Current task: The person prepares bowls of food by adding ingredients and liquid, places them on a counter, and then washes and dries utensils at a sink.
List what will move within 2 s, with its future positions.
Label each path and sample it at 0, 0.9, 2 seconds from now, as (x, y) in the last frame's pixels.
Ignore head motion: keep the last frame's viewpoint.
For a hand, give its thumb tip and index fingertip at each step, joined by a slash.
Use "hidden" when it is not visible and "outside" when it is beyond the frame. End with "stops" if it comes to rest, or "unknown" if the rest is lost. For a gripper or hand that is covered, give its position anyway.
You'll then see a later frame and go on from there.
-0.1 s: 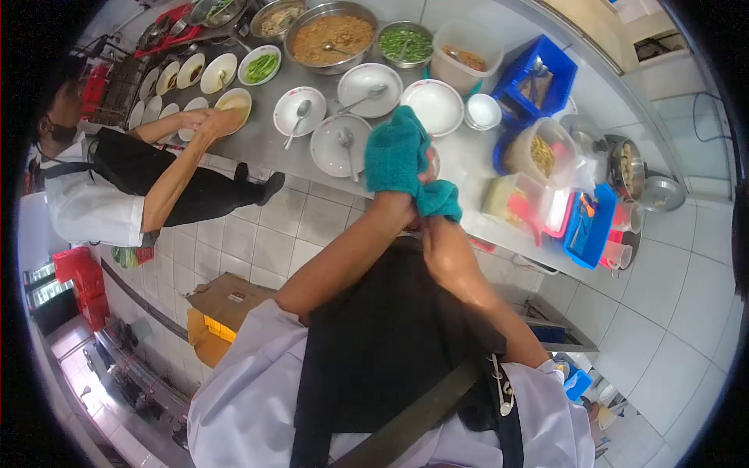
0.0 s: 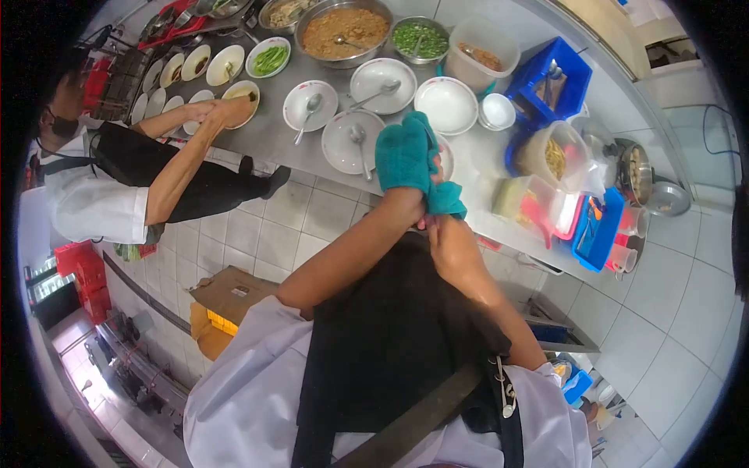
teal cloth: (411, 159) (427, 151) (500, 279)
metal spoon: hidden (474, 123) (530, 143)
left hand: (416, 130)/(432, 138) (442, 122)/(441, 132) (497, 262)/(498, 254)
right hand: (432, 221)/(432, 210) (551, 258)/(545, 252) (589, 221)/(594, 223)

